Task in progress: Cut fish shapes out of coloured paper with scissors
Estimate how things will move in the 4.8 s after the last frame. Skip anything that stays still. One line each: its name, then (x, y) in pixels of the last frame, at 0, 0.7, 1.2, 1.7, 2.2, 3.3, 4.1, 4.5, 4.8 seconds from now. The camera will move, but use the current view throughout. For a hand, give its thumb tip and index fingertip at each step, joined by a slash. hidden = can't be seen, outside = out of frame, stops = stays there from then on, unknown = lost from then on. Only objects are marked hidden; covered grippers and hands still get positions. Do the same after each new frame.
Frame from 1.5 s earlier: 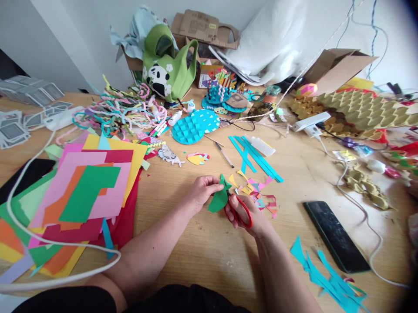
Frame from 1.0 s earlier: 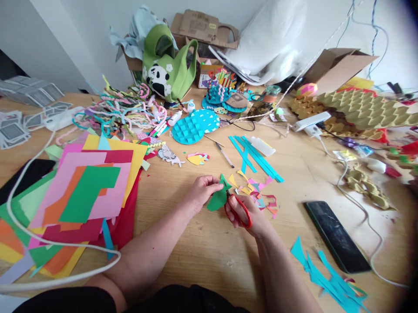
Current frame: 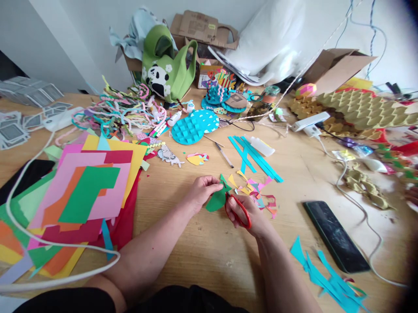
green paper fish cutout: (217, 197) (216, 198) (215, 199) (215, 200) (215, 200) (217, 172) (212, 172) stops
right hand: (226, 198)/(231, 213) (225, 202)/(232, 215) (227, 203)/(233, 216) (227, 205)/(237, 217) (230, 207)/(240, 218) (219, 192)/(225, 204) (213, 195)/(221, 207) (222, 192)/(219, 210) (222, 192)/(220, 208)

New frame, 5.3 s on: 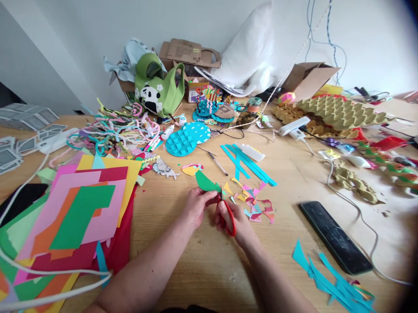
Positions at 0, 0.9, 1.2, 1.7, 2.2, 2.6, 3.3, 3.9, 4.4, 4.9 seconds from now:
green paper fish cutout: (207, 183) (209, 181) (211, 179) (211, 180) (212, 180) (212, 180) stops
right hand: (217, 200)/(218, 216) (216, 202)/(220, 217) (214, 202)/(219, 217) (216, 203)/(219, 221) (215, 204)/(221, 220) (213, 204)/(221, 220) (212, 206)/(222, 219) stops

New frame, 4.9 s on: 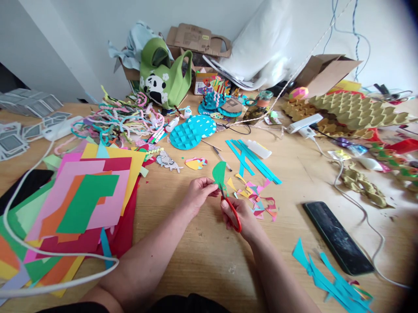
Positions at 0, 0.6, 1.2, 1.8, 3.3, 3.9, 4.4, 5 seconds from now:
right hand: (216, 202)/(225, 215) (216, 203)/(225, 215) (215, 202)/(224, 215) (215, 203)/(225, 215) (216, 203)/(224, 216) (218, 201)/(224, 216) (213, 208)/(223, 221) (225, 198)/(223, 218)

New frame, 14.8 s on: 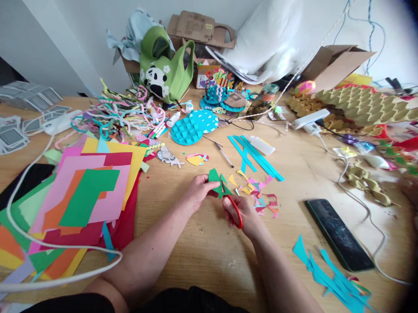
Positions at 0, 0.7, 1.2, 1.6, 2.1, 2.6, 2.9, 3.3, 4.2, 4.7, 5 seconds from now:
red-handled scissors: (231, 203) (230, 204) (230, 203) (230, 203) (232, 204) (232, 203) (232, 203) (248, 193) (237, 198) (232, 204) (232, 204)
green paper fish cutout: (217, 182) (217, 182) (217, 182) (216, 182) (215, 183) (217, 188) (216, 187) (221, 202) (217, 187) stops
left hand: (224, 183)/(220, 185) (223, 185)/(221, 186) (223, 185)/(222, 186) (224, 184)/(221, 185) (222, 184)/(219, 185) (223, 187)/(221, 188) (222, 184)/(220, 186) (227, 200)/(226, 204) (224, 183)/(219, 187) (222, 183)/(216, 188) (223, 184)/(213, 188)
right hand: (217, 200)/(227, 212) (216, 200)/(225, 212) (216, 200)/(226, 212) (216, 201)/(227, 212) (221, 199)/(227, 213) (216, 202)/(228, 213) (217, 201)/(228, 213) (229, 190)/(233, 196) (227, 190)/(228, 207) (218, 198)/(226, 213) (218, 200)/(227, 214)

